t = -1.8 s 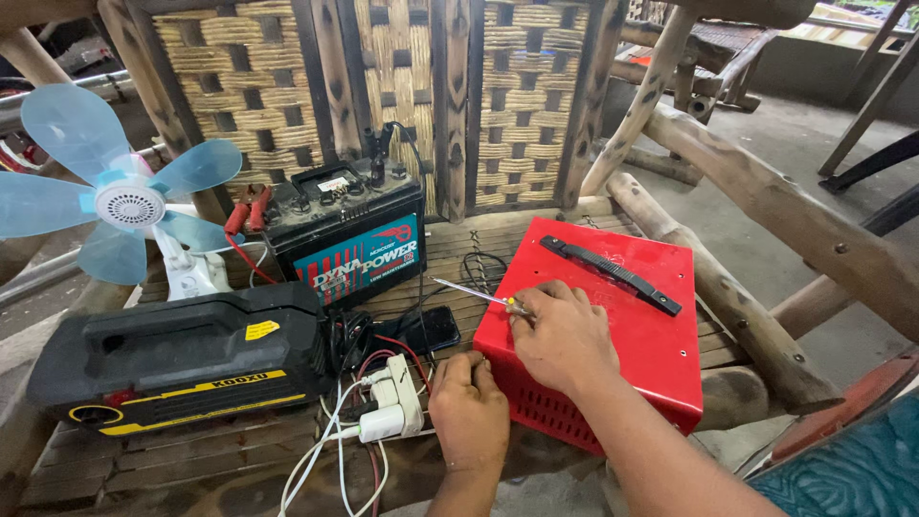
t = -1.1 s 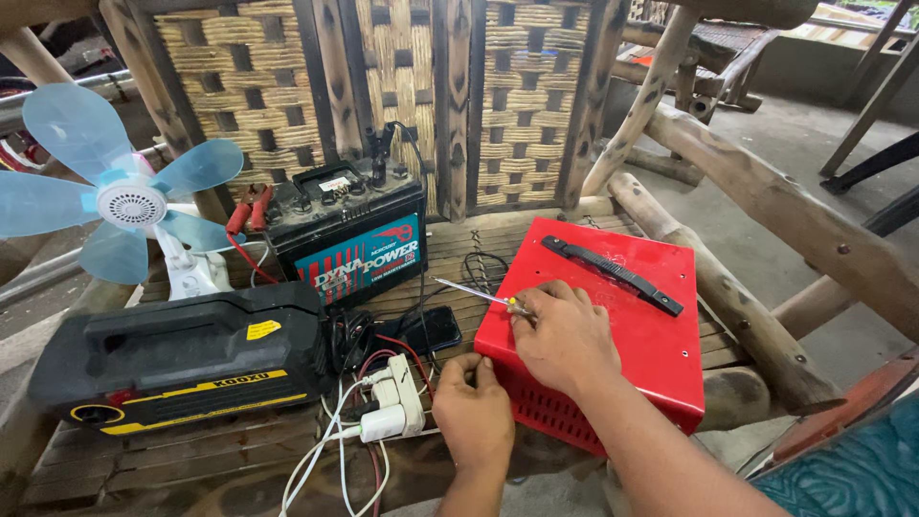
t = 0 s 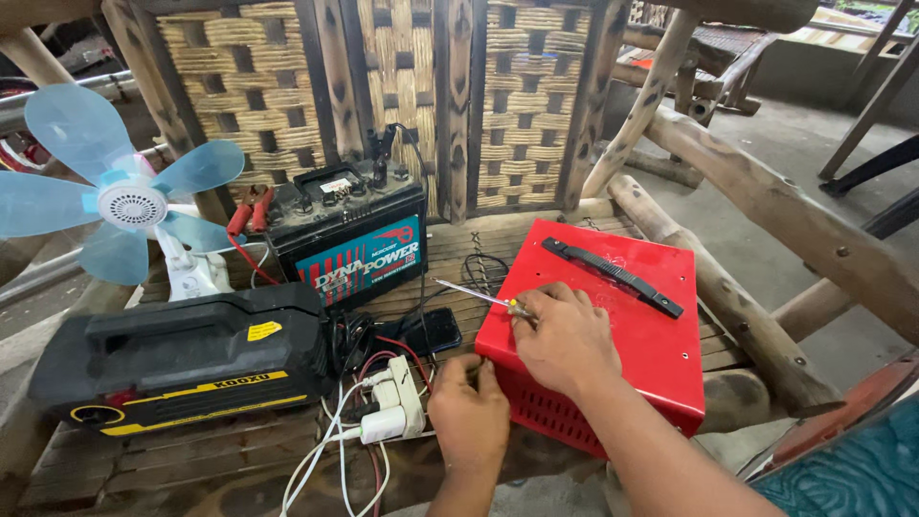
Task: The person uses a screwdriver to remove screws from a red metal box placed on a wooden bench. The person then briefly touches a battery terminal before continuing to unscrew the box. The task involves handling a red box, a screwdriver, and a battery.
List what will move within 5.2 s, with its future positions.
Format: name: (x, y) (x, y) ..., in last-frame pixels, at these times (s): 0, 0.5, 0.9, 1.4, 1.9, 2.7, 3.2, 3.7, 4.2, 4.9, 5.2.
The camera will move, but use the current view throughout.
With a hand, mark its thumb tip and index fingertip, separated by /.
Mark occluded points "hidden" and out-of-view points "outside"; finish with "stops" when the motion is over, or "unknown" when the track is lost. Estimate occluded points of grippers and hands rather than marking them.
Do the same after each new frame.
yellow-handled screwdriver: (504, 303) (503, 303) (503, 303) (506, 304) (505, 303) (506, 299) (489, 378) (444, 427) (443, 442) (451, 437) (451, 444)
left hand: (486, 363)/(479, 359) (483, 366)/(479, 360) (484, 363)/(485, 366) (487, 368)/(480, 363) (484, 362)/(480, 361) (476, 368)/(466, 359) (506, 382)/(514, 364) (441, 440)/(439, 423) (441, 459)/(444, 434) (449, 453)/(454, 435) (447, 457)/(450, 445)
right hand: (519, 321)/(520, 303) (518, 322)/(519, 304) (521, 323)/(520, 305) (521, 323)/(521, 305) (521, 323)/(521, 306) (523, 318)/(525, 304) (493, 452)/(493, 396) (496, 397)/(507, 319) (501, 388)/(496, 319) (506, 404)/(498, 319) (491, 393)/(510, 372)

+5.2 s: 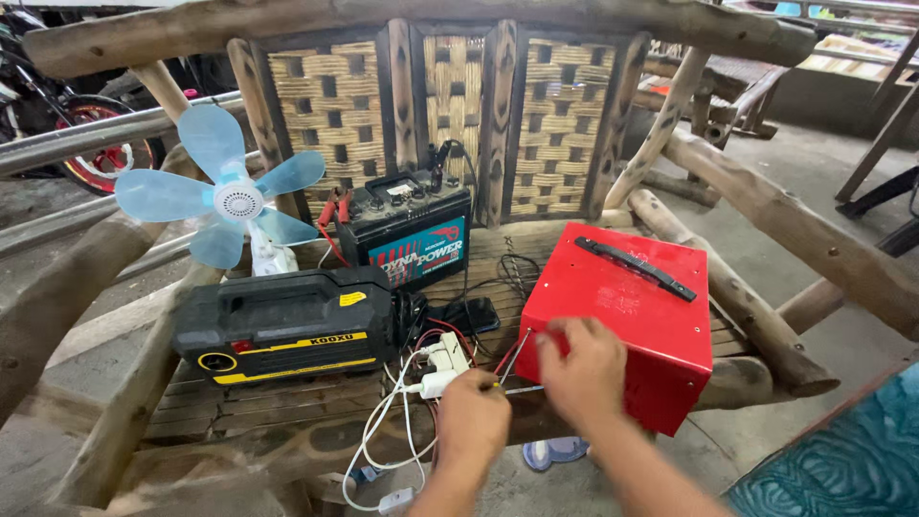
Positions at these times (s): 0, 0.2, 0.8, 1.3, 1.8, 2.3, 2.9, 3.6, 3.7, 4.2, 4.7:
left hand: (499, 389)/(500, 383) (503, 392)/(499, 381) (499, 386)/(488, 392) (505, 376)/(507, 387) (498, 377)/(501, 387) (497, 380)/(498, 388) (500, 379)/(508, 392) (503, 378)/(508, 388) (506, 379)/(504, 387) (494, 382)/(501, 387) (494, 369)/(498, 369)
right hand: (536, 338)/(550, 325) (510, 357)/(519, 378) (515, 354)/(508, 363) (516, 345)/(515, 359) (511, 350)/(509, 363) (507, 346)/(506, 364) (513, 348)/(510, 366) (557, 365)/(553, 288) (559, 366)/(552, 289) (558, 362)/(550, 289) (576, 337)/(557, 294)

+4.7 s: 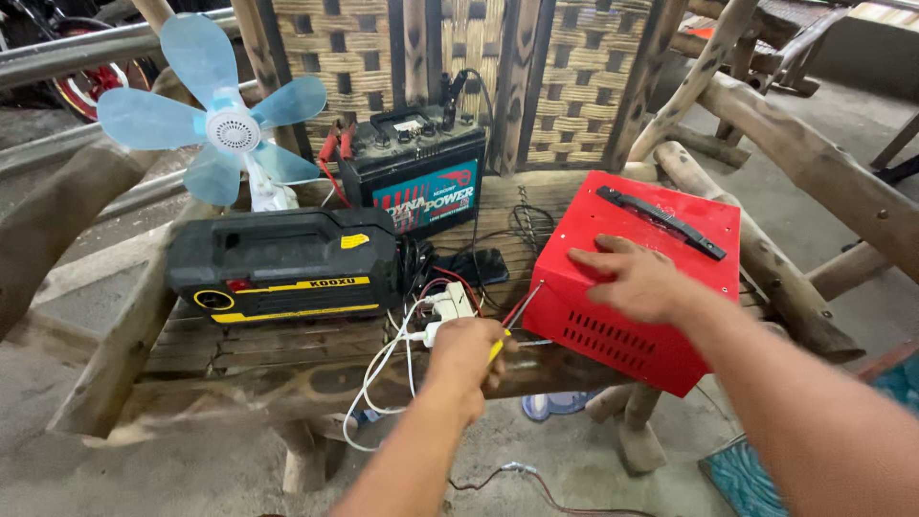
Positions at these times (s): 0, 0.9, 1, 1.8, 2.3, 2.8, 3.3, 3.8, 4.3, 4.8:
left hand: (503, 331)/(506, 332) (504, 342)/(509, 341) (510, 347)/(514, 336) (515, 354)/(514, 342) (507, 344)/(517, 336) (502, 338)/(506, 341) (511, 351)/(508, 353) (513, 348)/(524, 354) (508, 338)/(520, 336) (517, 346)/(517, 339)
right hand: (591, 302)/(573, 255) (607, 294)/(583, 261) stops

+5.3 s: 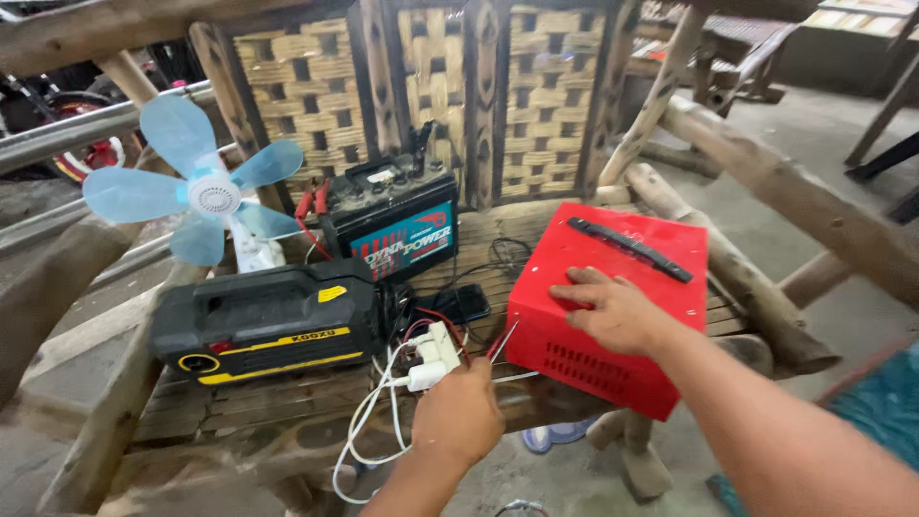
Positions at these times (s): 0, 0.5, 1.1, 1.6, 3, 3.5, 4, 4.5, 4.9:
yellow-handled screwdriver: (491, 362) (584, 388) (642, 419) (657, 444) (660, 445) (658, 440) (662, 435) (663, 433) (656, 428)
left hand: (488, 391)/(481, 371) (592, 403)/(587, 386) (649, 433)/(641, 410) (665, 459)/(654, 436) (669, 457)/(665, 439) (668, 453)/(670, 437) (666, 458)/(662, 438) (680, 445)/(670, 434) (658, 434)/(648, 430)
right hand: (571, 319)/(552, 289) (658, 336)/(676, 302) (684, 339)/(673, 311) (688, 340)/(677, 313) (691, 340)/(693, 309) (690, 338)/(692, 308) (686, 357)/(705, 348) (670, 384)/(666, 409) (671, 382)/(665, 408)

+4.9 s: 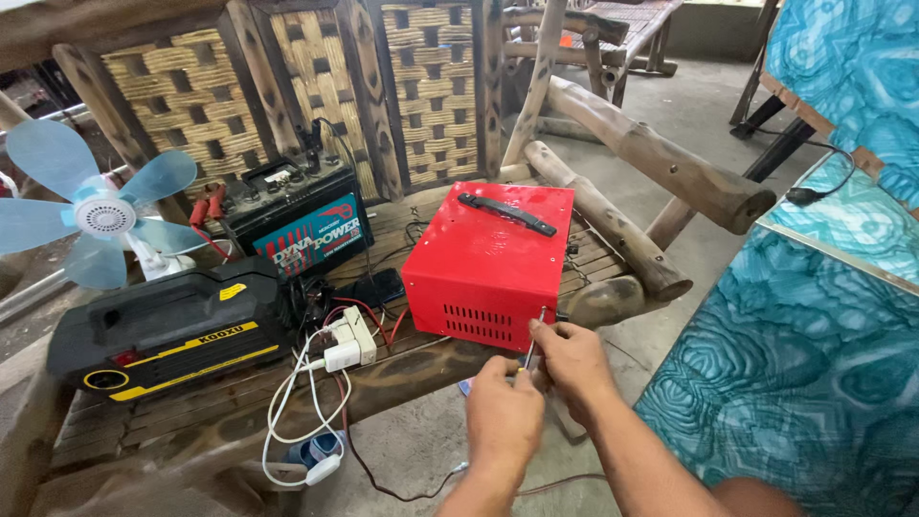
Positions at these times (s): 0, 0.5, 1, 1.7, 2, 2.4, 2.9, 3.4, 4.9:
left hand: (525, 370)/(520, 369) (534, 373)/(530, 380) (540, 377)/(541, 386) (531, 378)/(522, 388) (528, 373)/(543, 383) (535, 376)/(527, 387) (530, 368)/(526, 378) (520, 377)/(528, 380) (511, 378)/(519, 387)
right hand: (535, 325)/(534, 349) (538, 321)/(532, 340) (541, 319)/(531, 336) (531, 321)/(536, 342) (537, 315)/(529, 334) (525, 327)/(533, 352) (538, 313)/(542, 333) (546, 295)/(550, 318) (545, 293)/(544, 316)

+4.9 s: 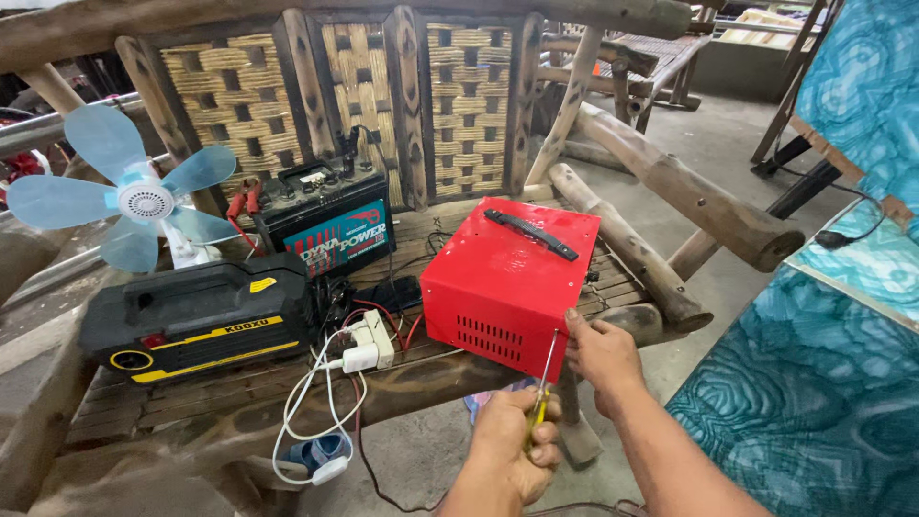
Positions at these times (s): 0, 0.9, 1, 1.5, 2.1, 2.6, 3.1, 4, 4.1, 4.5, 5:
yellow-handled screwdriver: (543, 391) (532, 379) (536, 383) (539, 376) (525, 385) (421, 335) (243, 226) (233, 211) stops
red metal box with black handle: (510, 283) (510, 282) (511, 283) (509, 283) (508, 286) (519, 290) (514, 248) stops
left hand: (535, 393)/(543, 402) (534, 393)/(527, 403) (537, 393)/(529, 401) (542, 385)/(552, 398) (534, 392)/(529, 394) (427, 341)/(422, 334) (244, 242)/(236, 234) (236, 223)/(226, 216) stops
right hand: (572, 313)/(569, 335) (571, 313)/(567, 337) (572, 312)/(568, 336) (570, 313)/(567, 338) (571, 314)/(569, 339) (565, 313)/(586, 308) (385, 240)/(397, 218) (315, 184)/(313, 168) (315, 185)/(307, 167) (319, 191)/(313, 184) (317, 190)/(316, 183)

